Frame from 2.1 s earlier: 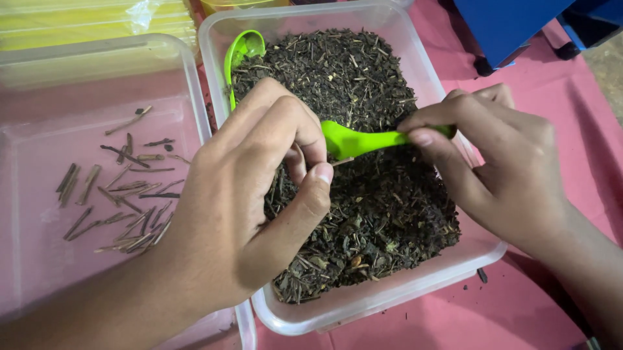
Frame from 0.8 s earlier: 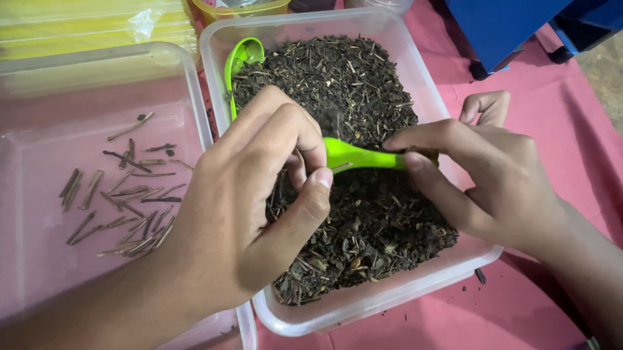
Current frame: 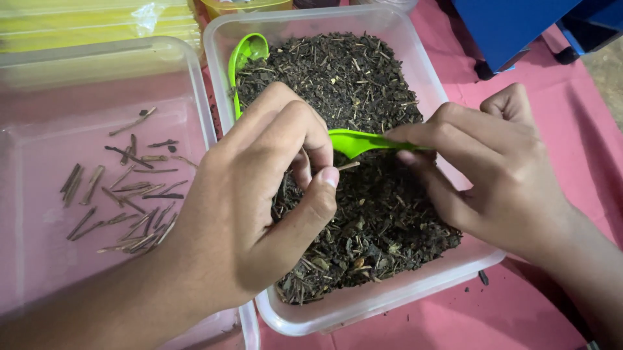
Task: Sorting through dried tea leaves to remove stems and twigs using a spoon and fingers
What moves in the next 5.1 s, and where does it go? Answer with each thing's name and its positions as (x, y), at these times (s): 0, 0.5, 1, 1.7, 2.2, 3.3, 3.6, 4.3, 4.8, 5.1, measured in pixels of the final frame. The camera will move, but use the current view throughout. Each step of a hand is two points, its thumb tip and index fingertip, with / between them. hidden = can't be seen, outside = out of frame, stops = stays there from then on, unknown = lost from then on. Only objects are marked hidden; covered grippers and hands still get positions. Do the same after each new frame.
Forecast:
green plastic spoon: (375, 142) (371, 168) stops
light brown tea twig: (348, 165) (349, 167) (356, 174) hidden hidden hidden hidden hidden hidden hidden
short dark tea twig: hidden hidden hidden hidden (377, 205) (385, 208) (349, 234) hidden hidden hidden
left hand: (336, 176)/(323, 181) (341, 173)/(323, 180) (347, 175)/(331, 191) (367, 205)/(356, 203) (374, 213)/(360, 208) (369, 205)/(353, 204) (339, 220)/(317, 210) (120, 219)/(109, 197) (123, 219)/(88, 200) (226, 262)/(212, 241)
right hand: (403, 148)/(388, 135) (410, 152)/(401, 154) (413, 140)/(418, 114) (390, 206)/(382, 189) (409, 211)/(385, 199) (416, 217)/(402, 204) (355, 225)/(367, 230) (136, 211)/(153, 205) (166, 181)/(170, 157) (364, 184)/(370, 171)

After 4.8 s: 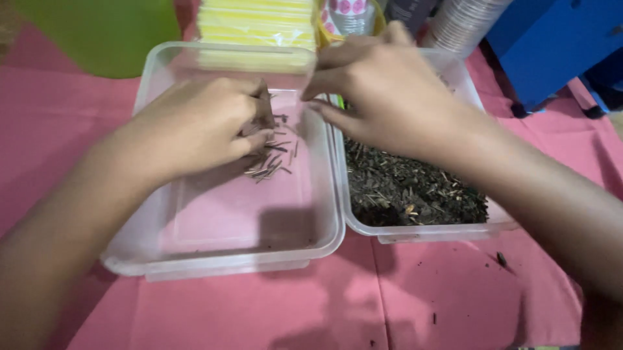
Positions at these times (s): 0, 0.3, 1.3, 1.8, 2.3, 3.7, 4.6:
green plastic spoon: (428, 146) (428, 146) (436, 147) (456, 151) (450, 193) (456, 157) (470, 150)
left hand: (269, 139)/(251, 126) (351, 149)/(342, 141) (426, 90)/(415, 104) (412, 90)/(416, 95) (406, 83)/(410, 94) (406, 109)/(411, 104) (409, 147)/(400, 136)
right hand: (313, 113)/(315, 102) (430, 132)/(431, 133) (479, 138)/(476, 133) (517, 127)/(512, 129) (493, 145)/(484, 156) (507, 136)/(503, 142) (528, 124)/(521, 138)

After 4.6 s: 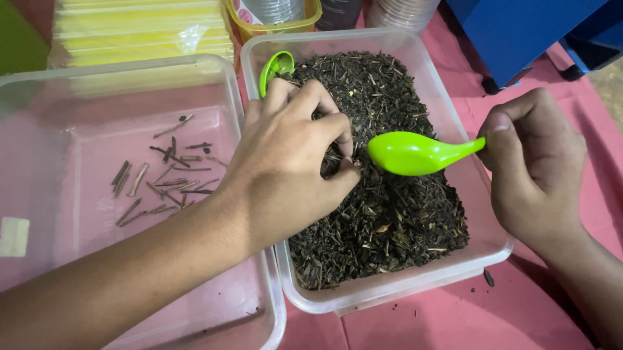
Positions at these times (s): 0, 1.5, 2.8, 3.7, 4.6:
green plastic spoon: (435, 154) (433, 114) (417, 160) (419, 141) (406, 191)
thin brown tea stem: hidden (370, 138) hidden (365, 120) hidden
left hand: (357, 173)/(344, 159) (366, 143)/(362, 133) (337, 112)/(348, 93) (347, 129)/(352, 99) (339, 123)/(348, 88)
right hand: (501, 119)/(494, 139) (463, 133)/(462, 123) (432, 175)/(430, 159) (440, 152)/(430, 146) (433, 203)/(415, 184)

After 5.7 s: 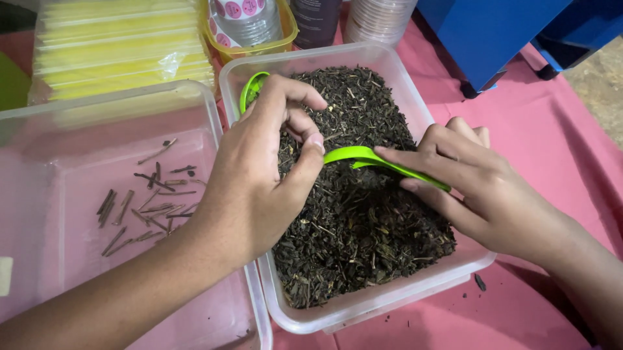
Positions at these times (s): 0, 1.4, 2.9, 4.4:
green plastic spoon: (378, 158) (393, 144) (414, 123) (375, 184)
left hand: (315, 142)/(320, 110) (321, 156)/(323, 114) (317, 143)/(320, 106) (313, 129)/(340, 103)
right hand: (411, 188)/(378, 148) (440, 160)/(395, 137) (439, 136)/(421, 108) (431, 185)/(392, 183)

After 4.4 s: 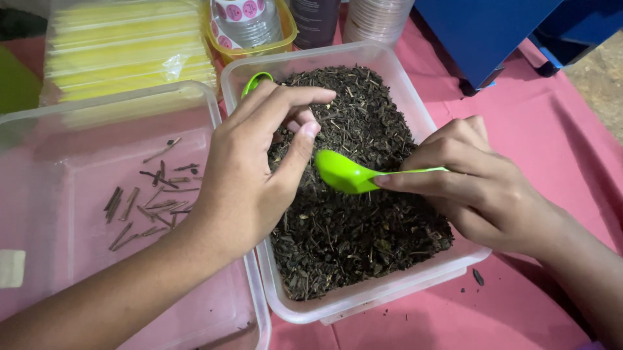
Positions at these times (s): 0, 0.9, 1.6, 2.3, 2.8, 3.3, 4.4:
green plastic spoon: (370, 180) (402, 121) (402, 131) (374, 156) (380, 149) (404, 130) (377, 156)
thin brown tea stem: hidden (317, 119) (319, 119) (321, 120) (321, 121) (332, 122) (329, 124)
left hand: (307, 126)/(333, 100) (308, 116)/(313, 123) (300, 105)/(281, 144) (314, 129)/(299, 131) (312, 131)/(297, 132) (312, 124)/(301, 145) (316, 136)/(310, 129)
right hand: (425, 180)/(386, 179) (435, 138)/(404, 111) (431, 144)/(418, 134) (420, 166)/(387, 142) (421, 157)/(390, 141) (436, 144)/(415, 109) (411, 182)/(394, 151)

